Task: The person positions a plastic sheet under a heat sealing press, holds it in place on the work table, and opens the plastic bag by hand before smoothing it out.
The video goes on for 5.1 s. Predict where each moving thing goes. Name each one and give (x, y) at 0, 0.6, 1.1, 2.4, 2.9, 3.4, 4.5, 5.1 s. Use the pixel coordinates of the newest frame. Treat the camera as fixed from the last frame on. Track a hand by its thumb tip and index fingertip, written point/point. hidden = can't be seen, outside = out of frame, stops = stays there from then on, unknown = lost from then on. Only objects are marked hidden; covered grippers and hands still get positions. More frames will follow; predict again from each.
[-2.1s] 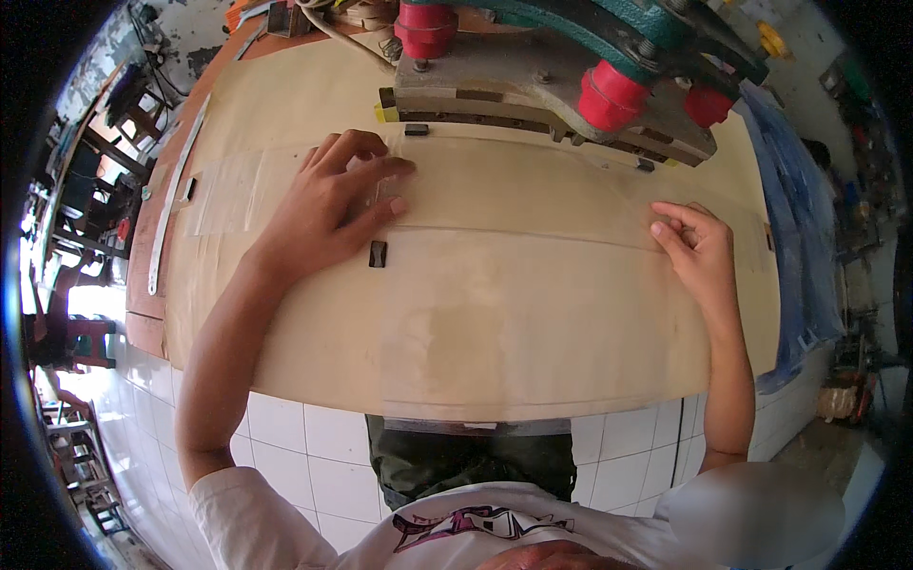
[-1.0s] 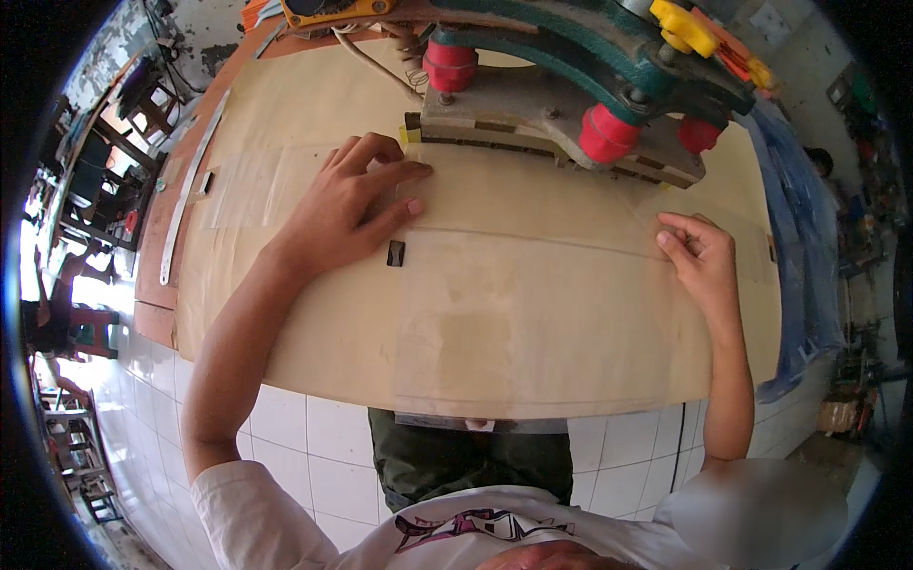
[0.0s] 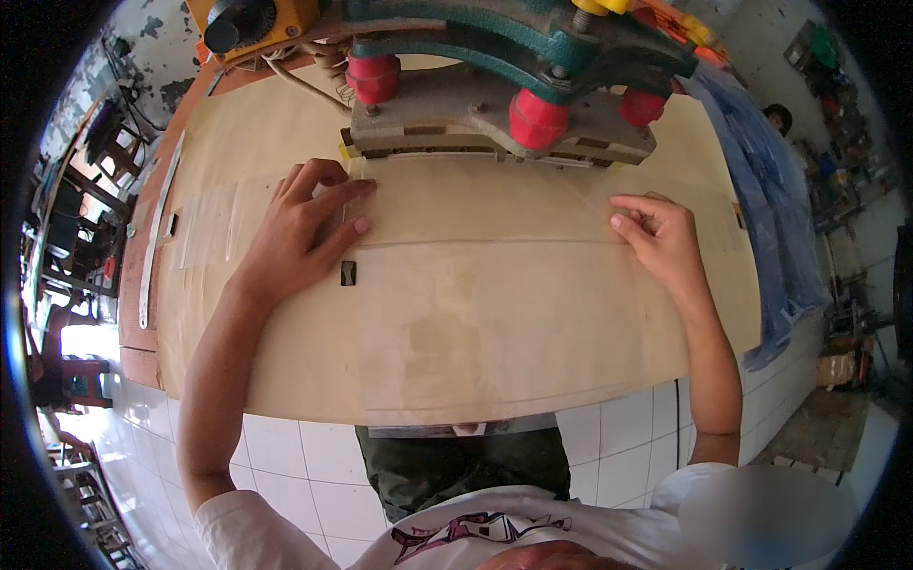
clear plastic sheet: (492, 288) (491, 289) (491, 282) (497, 269) stops
left hand: (360, 224)/(365, 187) (360, 224)/(364, 189) (354, 219)/(358, 187) (195, 300)/(172, 266) (194, 305)/(178, 275) (195, 305)/(181, 275) (189, 306)/(175, 276) (189, 309)/(176, 279)
right hand: (617, 220)/(616, 203) (615, 221)/(615, 203) (615, 218)/(616, 198) (729, 280)/(723, 275) (736, 283)/(727, 279) stops

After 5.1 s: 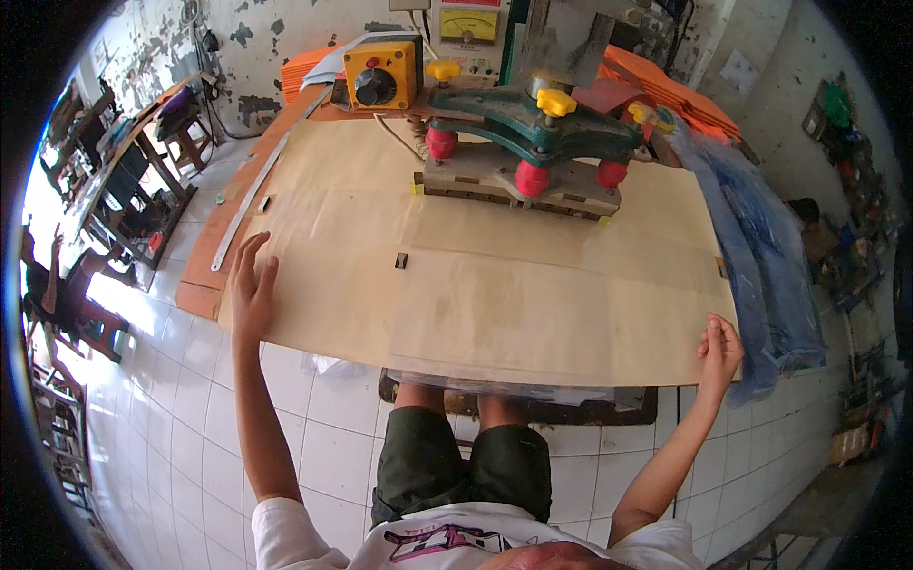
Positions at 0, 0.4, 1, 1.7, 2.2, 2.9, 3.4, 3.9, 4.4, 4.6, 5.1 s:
left hand: (272, 260)/(266, 237) (273, 260)/(267, 237) (272, 256)/(267, 234) (272, 258)/(268, 237) (274, 257)/(270, 236) outside outside outside outside outside outside
right hand: (714, 320)/(709, 316) (715, 320)/(710, 316) (713, 302)/(711, 300) (692, 271)/(719, 262) (698, 267)/(705, 256) (730, 363)/(738, 359) (737, 373)/(748, 367) (751, 382)/(761, 380) (758, 370)/(768, 368) (758, 315)/(789, 304) (625, 249)/(633, 221)

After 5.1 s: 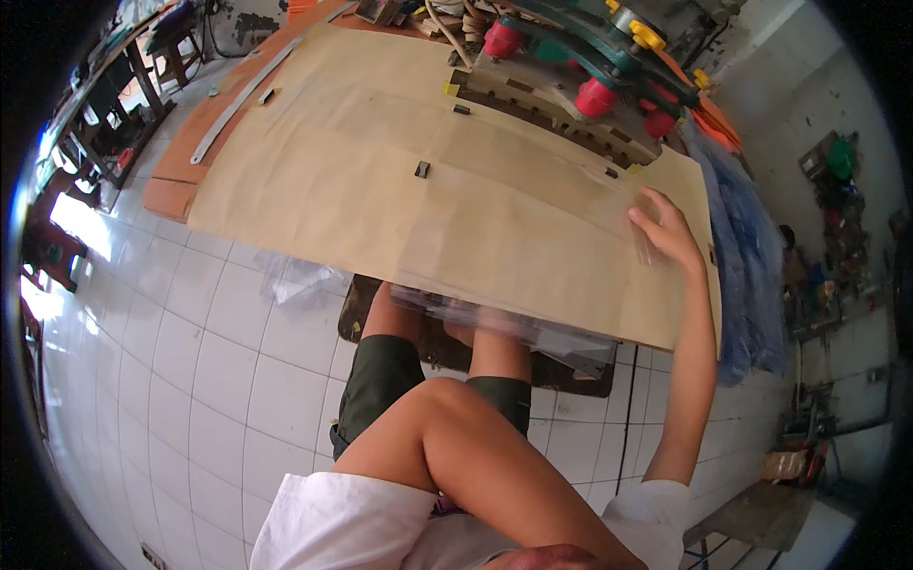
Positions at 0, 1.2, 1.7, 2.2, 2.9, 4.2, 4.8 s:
clear plastic sheet: (516, 224) (517, 226) (546, 235) (599, 244) (582, 226) (563, 222) (561, 218)
left hand: outside outside (556, 362)/(589, 338) (480, 123)/(465, 127) (548, 139)/(536, 136) (530, 143)/(525, 151) (527, 149)/(529, 152)
right hand: (633, 212)/(643, 189) (616, 226)/(633, 197) (664, 229)/(671, 223) (731, 250)/(734, 241) (590, 150)/(594, 150) (615, 168)/(609, 197) (616, 169)/(610, 196)

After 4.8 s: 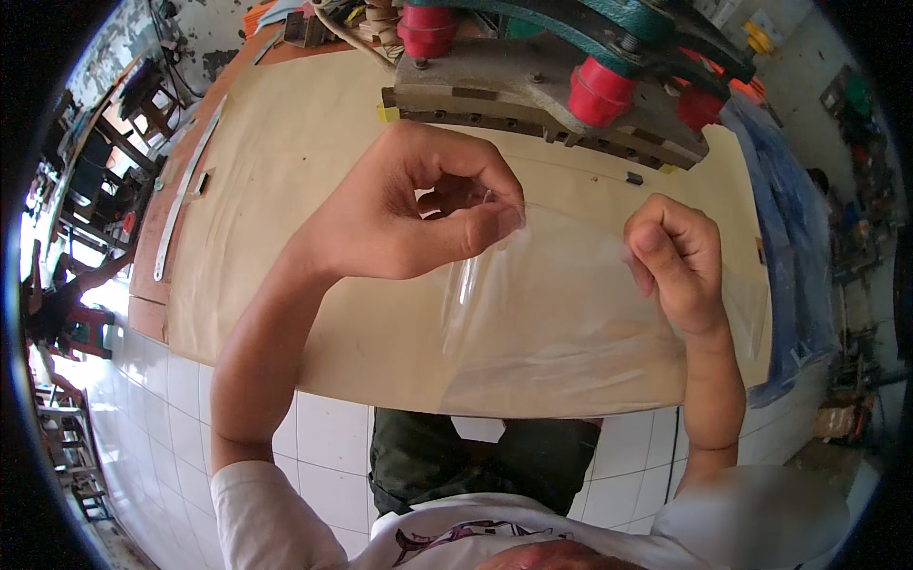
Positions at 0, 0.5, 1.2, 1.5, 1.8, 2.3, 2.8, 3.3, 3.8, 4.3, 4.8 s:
clear plastic sheet: (564, 306) (565, 309) (566, 309) (568, 308) (564, 308) (564, 304) (564, 310) (561, 310) (561, 310) (542, 288) (544, 285)
left hand: (495, 225)/(501, 226) (495, 223)/(496, 226) (494, 226)/(487, 231) (498, 225)/(491, 229) (499, 219)/(495, 223) (483, 204)/(477, 212) (456, 206)/(458, 214) (464, 212)/(463, 208) (455, 202)/(463, 209) (388, 149)/(402, 153) (392, 139)/(402, 147)
right hand: (641, 231)/(634, 258) (633, 229)/(628, 256) (627, 230)/(624, 256) (622, 229)/(620, 252) (621, 223)/(617, 245) (651, 198)/(615, 240) (658, 191)/(619, 236) (655, 190)/(616, 233) (652, 193)/(617, 234) (627, 248)/(631, 244) (660, 196)/(665, 193)

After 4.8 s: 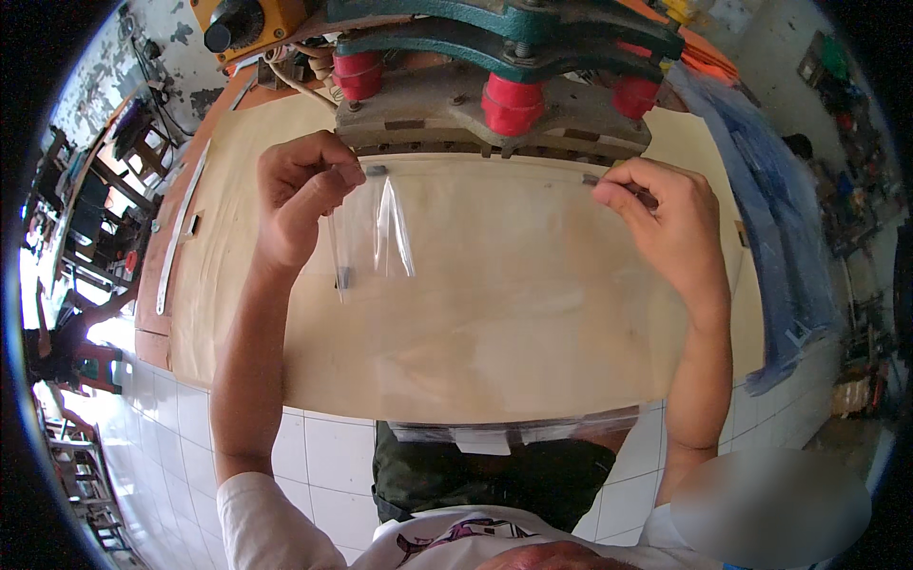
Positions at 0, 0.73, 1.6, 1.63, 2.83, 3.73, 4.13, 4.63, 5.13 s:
left hand: (340, 175)/(351, 180) (291, 153)/(301, 159) (283, 155)/(300, 159) (284, 155)/(299, 159) (291, 152)/(305, 155) stops
right hand: (607, 192)/(615, 188) (662, 176)/(659, 207) (673, 165)/(659, 207) (673, 166)/(659, 207) unknown

